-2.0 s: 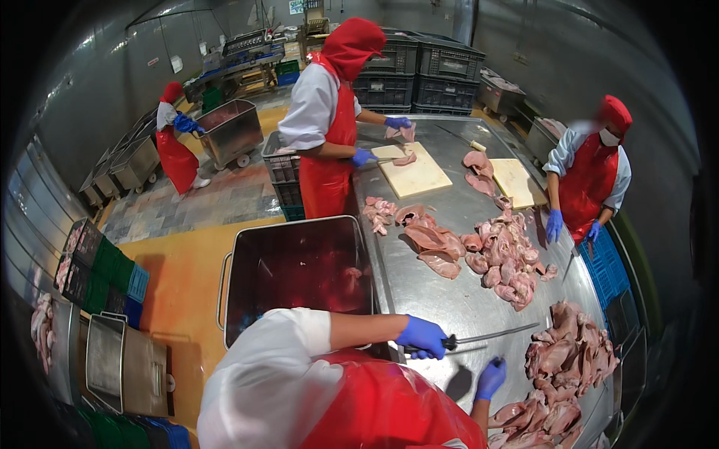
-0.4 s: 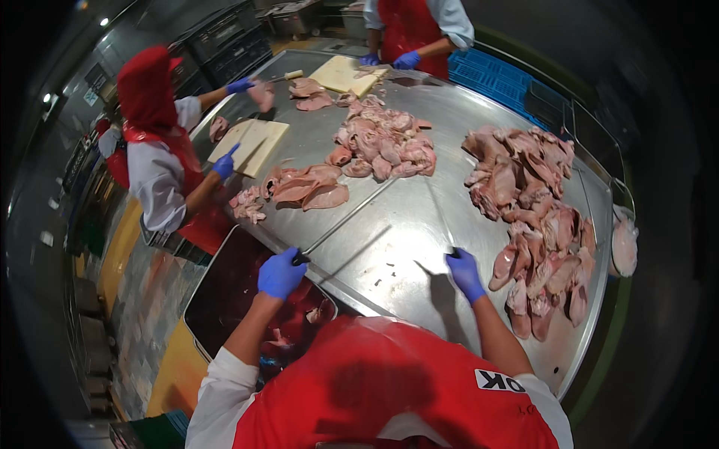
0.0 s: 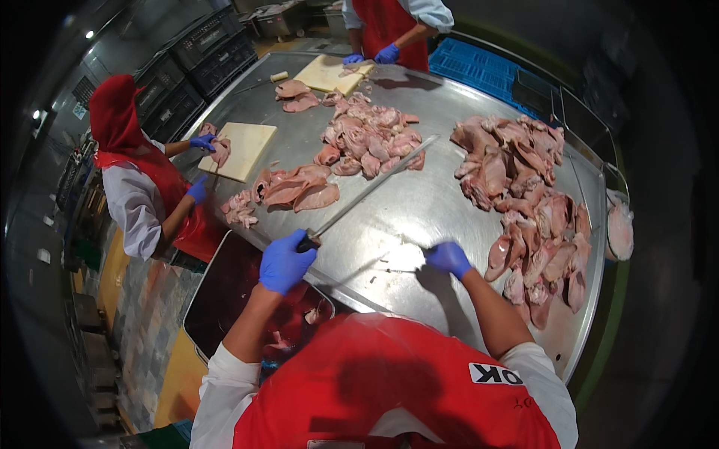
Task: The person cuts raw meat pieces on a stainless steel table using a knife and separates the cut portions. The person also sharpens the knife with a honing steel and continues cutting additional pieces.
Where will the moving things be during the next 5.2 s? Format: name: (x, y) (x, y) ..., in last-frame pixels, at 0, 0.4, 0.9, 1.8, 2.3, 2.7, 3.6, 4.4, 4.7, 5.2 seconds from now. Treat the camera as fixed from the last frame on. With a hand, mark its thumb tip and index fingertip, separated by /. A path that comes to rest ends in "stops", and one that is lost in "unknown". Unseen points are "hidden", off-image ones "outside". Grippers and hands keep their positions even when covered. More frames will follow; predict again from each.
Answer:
honing steel with black handle: (363, 195) (391, 221) (377, 215) (353, 209) (363, 193) (371, 216) (363, 208) (389, 218) (393, 218) (372, 215)
long knife with black handle: (411, 242) (441, 195) (413, 262) (395, 267) (435, 226) (504, 191) (407, 266) (450, 217) (370, 246) (449, 143)
left hand: (313, 252)/(307, 245) (330, 265)/(325, 259) (326, 267)/(324, 258) (309, 258)/(309, 249) (320, 253)/(317, 246) (334, 272)/(333, 269) (321, 265)/(319, 258) (355, 279)/(355, 272) (358, 273)/(357, 268) (329, 267)/(328, 265)
right hand: (423, 252)/(429, 254) (421, 230)/(425, 236) (438, 247)/(446, 250) (427, 264)/(434, 263) (431, 257)/(437, 259) (479, 221)/(475, 230) (426, 269)/(428, 267) (442, 234)/(443, 231) (411, 242)/(414, 241) (418, 195)/(425, 206)

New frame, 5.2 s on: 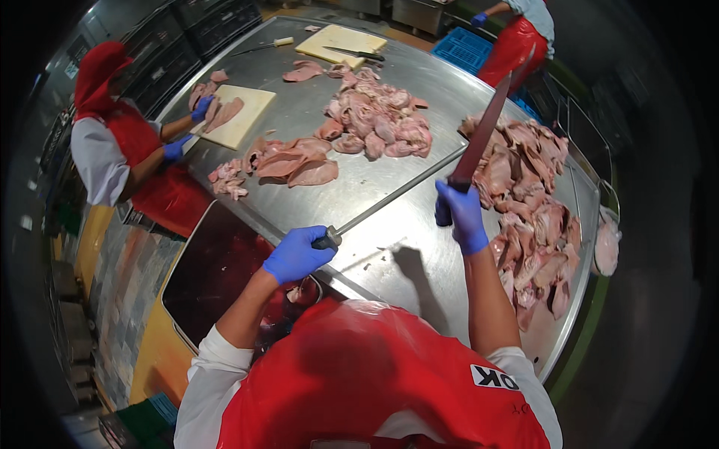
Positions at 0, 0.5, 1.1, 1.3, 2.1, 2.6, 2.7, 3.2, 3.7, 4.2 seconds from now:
honing steel with black handle: (388, 200) (378, 192) (415, 186) (349, 174) (389, 211) (386, 214) (378, 194) (350, 189) (360, 205) (360, 178)
long knife with black handle: (480, 140) (438, 163) (468, 171) (458, 229) (462, 216) (464, 162) (419, 250) (433, 253) (489, 229) (416, 261)
left hand: (333, 250)/(332, 247) (326, 245)/(326, 239) (331, 237)/(330, 229) (306, 241)/(308, 233) (353, 262)/(350, 259) (322, 258)/(324, 252) (314, 250)/(316, 242) (307, 245)/(306, 238) (316, 264)/(314, 263) (315, 236)/(314, 232)
right hand: (438, 187)/(443, 199) (420, 203)/(422, 212) (439, 197)/(441, 206) (454, 250)/(455, 248) (456, 232)/(458, 234) (439, 213)/(442, 225) (432, 251)/(440, 251) (442, 260)/(447, 261) (475, 239)/(476, 240) (430, 274)/(435, 273)

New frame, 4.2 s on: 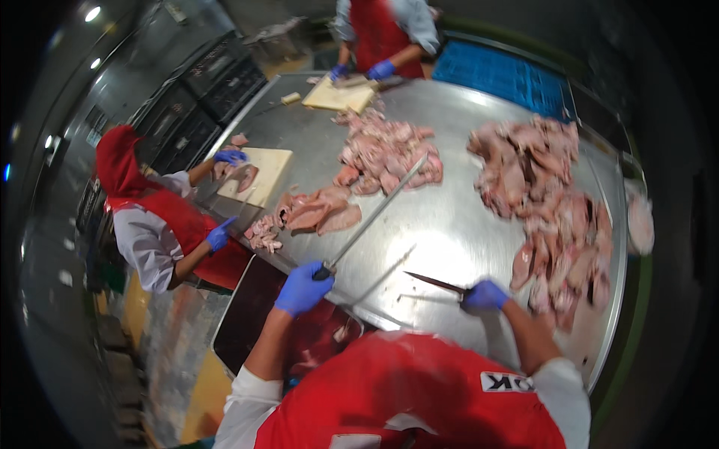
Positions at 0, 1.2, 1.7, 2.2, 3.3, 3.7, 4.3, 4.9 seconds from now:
honing steel with black handle: (368, 221) (418, 235) (421, 233) (421, 249) (387, 222) (400, 208) (387, 215) (409, 235)
long knife with black handle: (445, 285) (391, 262) (446, 256) (481, 205) (447, 279) (452, 272) (427, 236) (420, 250)
left hand: (338, 279)/(338, 276) (389, 289)/(390, 281) (377, 297)/(378, 291) (359, 292)/(358, 286) (338, 278)/(335, 276) (350, 267)/(348, 264) (359, 277)/(358, 273) (369, 290)/(369, 288)
right hand: (460, 295)/(465, 292) (443, 261)/(443, 259) (467, 262)/(467, 261) (459, 257)/(462, 263) (467, 288)/(470, 286) (467, 264)/(474, 264) (449, 264)/(451, 258) (459, 260)/(458, 255)

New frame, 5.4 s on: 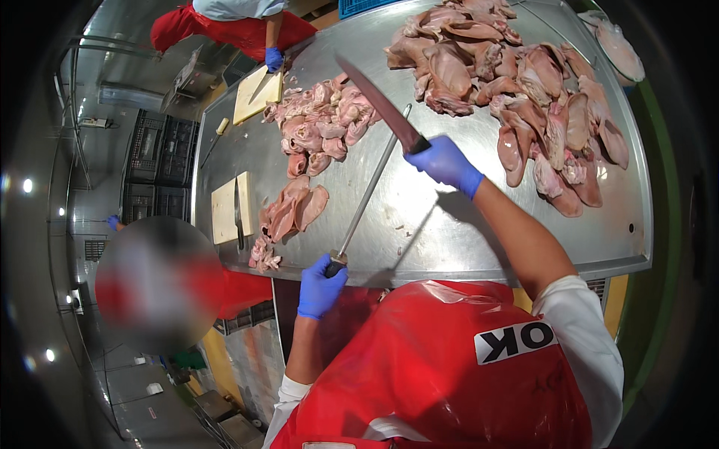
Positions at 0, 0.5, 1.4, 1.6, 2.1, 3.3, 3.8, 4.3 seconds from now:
honing steel with black handle: (368, 193) (356, 201) (346, 186) (313, 176) (282, 175) (344, 187) (343, 187) (342, 194)
long knife with black handle: (388, 112) (385, 100) (343, 128) (414, 192) (405, 184) (430, 124) (364, 77) (359, 110)
left hand: (343, 268)/(343, 262) (329, 268)/(329, 263) (329, 266)/(328, 261) (316, 262)/(314, 255) (305, 260)/(302, 259) (349, 273)/(344, 278) (327, 269)/(326, 266) (325, 277)/(323, 273)
right hand: (407, 156)/(422, 167) (408, 150)/(416, 154) (382, 165)/(387, 167) (430, 183)/(436, 177) (431, 194)/(434, 192) (426, 158)/(425, 156) (385, 139)/(400, 149) (383, 162)/(393, 167)

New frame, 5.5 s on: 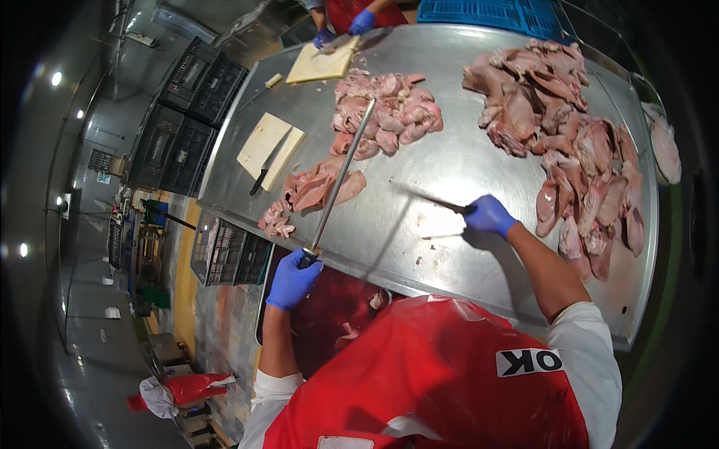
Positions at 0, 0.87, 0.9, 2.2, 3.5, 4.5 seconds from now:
honing steel with black handle: (337, 185) (367, 212) (364, 210) (383, 197) (339, 193) (338, 196)
long knife with black handle: (438, 201) (515, 141) (500, 139) (360, 215) (445, 235) (435, 185)
left hand: (323, 260)/(322, 258) (344, 281)/(344, 279) (341, 279)/(341, 277) (370, 265)/(372, 261) (311, 265)/(306, 264) (323, 262)/(320, 259)
right hand: (461, 214)/(460, 210) (512, 158)/(511, 165) (500, 160)/(499, 167) (416, 215)/(418, 210) (460, 228)/(468, 223) (453, 207)/(460, 204)

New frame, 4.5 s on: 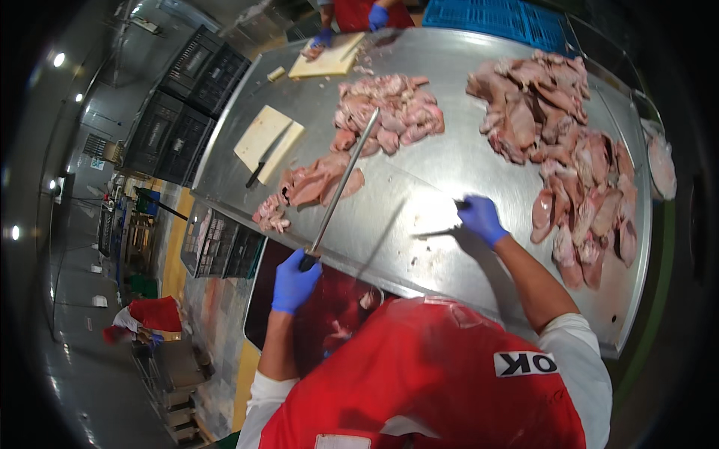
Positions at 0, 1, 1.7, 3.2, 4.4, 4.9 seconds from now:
honing steel with black handle: (338, 194) (349, 208) (371, 197) (378, 219) (317, 257) (305, 232)
long knife with black handle: (434, 189) (449, 175) (411, 120) (399, 222) (488, 250) (466, 242)
left hand: (319, 260)/(316, 257) (324, 270)/(321, 265) (334, 264)/(331, 259) (365, 287)/(361, 293) (344, 294)/(342, 297) (329, 252)/(329, 254)
right hand: (451, 211)/(457, 209) (458, 198)/(460, 193) (422, 180)/(427, 187) (430, 228)/(426, 223) (494, 265)/(497, 269) (483, 263)/(488, 265)

